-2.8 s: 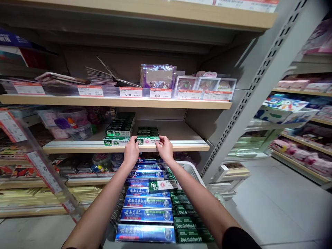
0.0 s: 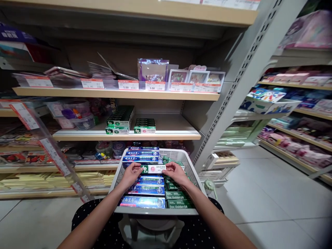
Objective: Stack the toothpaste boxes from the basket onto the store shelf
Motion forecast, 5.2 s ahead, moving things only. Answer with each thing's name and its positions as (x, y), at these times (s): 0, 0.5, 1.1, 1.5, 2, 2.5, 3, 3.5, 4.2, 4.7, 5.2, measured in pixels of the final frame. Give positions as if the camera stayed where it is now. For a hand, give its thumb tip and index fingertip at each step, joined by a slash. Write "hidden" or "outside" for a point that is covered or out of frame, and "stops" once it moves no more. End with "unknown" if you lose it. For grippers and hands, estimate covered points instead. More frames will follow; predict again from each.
green and white toothpaste box: (153, 169) (148, 143) (146, 133) (146, 130) stops
green and white toothpaste box: hidden hidden hidden hidden hidden (174, 168) (174, 169) (161, 172) (144, 177) (146, 167) (147, 133)
left hand: (144, 168)/(141, 167) (138, 142)/(136, 139) (137, 133)/(136, 129) (137, 130)/(137, 126) (138, 131)/(137, 124) (149, 148)/(150, 140) (171, 167)/(174, 166) (157, 177)/(157, 168) (133, 175)/(129, 169) (135, 167)/(131, 165) (138, 132)/(136, 131)
right hand: (163, 171)/(166, 167) (157, 144)/(161, 141) (154, 133)/(156, 130) (153, 131)/(155, 128) (152, 130)/(155, 127) (174, 150)/(173, 146) (176, 171)/(173, 165) (169, 175)/(166, 166) (154, 177)/(156, 171) (156, 165)/(157, 160) (156, 133)/(156, 129)

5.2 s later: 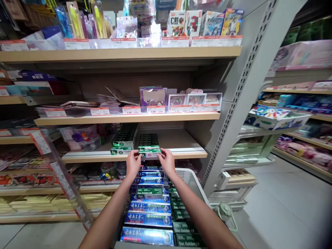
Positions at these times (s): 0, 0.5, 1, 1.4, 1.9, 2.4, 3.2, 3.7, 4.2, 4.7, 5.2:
green and white toothpaste box: (149, 192) (149, 192) (149, 192) (149, 192) (149, 192) (149, 196) (149, 197) (149, 161) (149, 153) (149, 149) (148, 149)
left hand: (141, 154)/(139, 152) (141, 150)/(139, 148) (141, 150)/(140, 146) (141, 155)/(139, 146) (133, 192)/(133, 183) (138, 202)/(136, 192) (137, 199)/(135, 195) (139, 164)/(138, 160) (139, 153)/(139, 150) (139, 150)/(139, 147) (141, 151)/(138, 144)
right hand: (158, 154)/(159, 149) (157, 151)/(157, 144) (157, 150)/(157, 144) (157, 153)/(161, 143) (165, 186)/(165, 181) (160, 197)/(160, 193) (158, 198)/(160, 192) (159, 164)/(161, 160) (158, 155)/(158, 150) (158, 151)/(157, 146) (156, 151)/(157, 145)

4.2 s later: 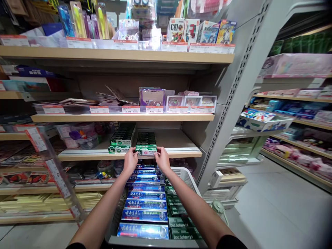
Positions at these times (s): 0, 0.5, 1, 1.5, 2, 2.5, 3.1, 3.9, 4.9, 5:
green and white toothpaste box: hidden hidden hidden hidden (183, 204) (178, 196) (152, 182) (150, 184) (146, 152) (146, 152)
green and white toothpaste box: hidden hidden hidden hidden hidden (179, 203) (152, 190) (151, 194) (154, 191) (154, 191)
left hand: (137, 152)/(137, 148) (137, 148)/(137, 145) (139, 149)/(136, 143) (159, 187)/(161, 177) (177, 213)/(179, 199) (175, 209)/(177, 191) (141, 188)/(140, 186) (137, 187)/(138, 185) (138, 152)/(137, 148) (138, 152)/(137, 147)
right hand: (156, 153)/(156, 149) (156, 150)/(155, 145) (154, 150)/(155, 144) (177, 189)/(174, 178) (189, 214)/(180, 197) (184, 201)/(180, 188) (163, 187)/(166, 183) (162, 186)/(163, 178) (156, 153)/(156, 149) (156, 153)/(156, 149)

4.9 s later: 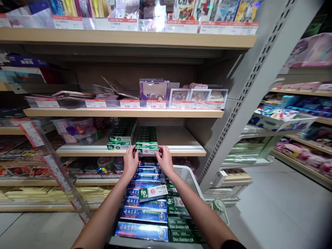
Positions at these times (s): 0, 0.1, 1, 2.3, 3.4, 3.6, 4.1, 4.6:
left hand: (138, 150)/(137, 145) (138, 150)/(137, 144) (139, 146)/(138, 141) (139, 194)/(137, 188) (139, 198)/(137, 190) (139, 198)/(138, 190) (139, 199)/(137, 192) (138, 191)/(136, 187)
right hand: (157, 151)/(157, 147) (157, 151)/(157, 147) (156, 147)/(155, 142) (166, 188)/(167, 184) (164, 192)/(163, 189) (163, 192)/(163, 189) (162, 195)/(163, 191) (163, 187)/(163, 182)

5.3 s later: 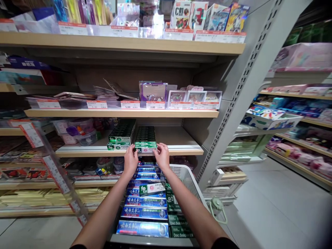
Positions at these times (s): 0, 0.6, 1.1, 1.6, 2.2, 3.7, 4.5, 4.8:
green and white toothpaste box: (152, 189) (152, 189) (152, 189) (152, 189) (151, 187) (151, 189) (145, 150) (145, 148)
left hand: (137, 149)/(136, 145) (138, 146)/(137, 141) (139, 147)/(137, 140) (137, 166)/(138, 160) (140, 192)/(139, 185) (140, 193)/(138, 187) (137, 150)/(135, 146) (137, 149)/(136, 146)
right hand: (154, 149)/(156, 144) (154, 146)/(154, 141) (154, 147)/(156, 140) (162, 161)/(163, 155) (163, 187)/(163, 184) (161, 192)/(163, 186) (154, 152)/(155, 147) (155, 151)/(155, 145)

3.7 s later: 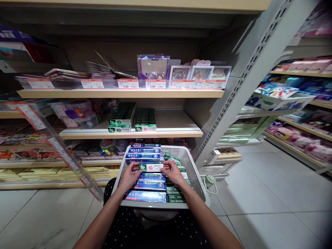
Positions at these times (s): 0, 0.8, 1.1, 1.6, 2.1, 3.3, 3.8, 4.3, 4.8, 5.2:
green and white toothpaste box: (151, 167) (146, 132) (146, 131) (146, 129) stops
green and white toothpaste box: hidden hidden hidden hidden hidden (168, 157) (167, 171) (156, 172) (152, 175) (149, 150)
left hand: (142, 170)/(140, 165) (137, 132)/(135, 129) (138, 132)/(136, 128) (138, 129)/(137, 126) (138, 128)/(138, 124) (157, 157)/(160, 154) (157, 170)/(156, 164) (146, 172)/(144, 168) (141, 179)/(142, 167) (140, 150)/(138, 146)
right hand: (161, 169)/(162, 164) (155, 134)/(156, 129) (155, 133)/(155, 128) (156, 131)/(155, 127) (155, 128)/(155, 124) (174, 161)/(174, 157) (172, 172)/(170, 170) (165, 177)/(165, 170) (162, 178)/(162, 169) (158, 152)/(162, 147)

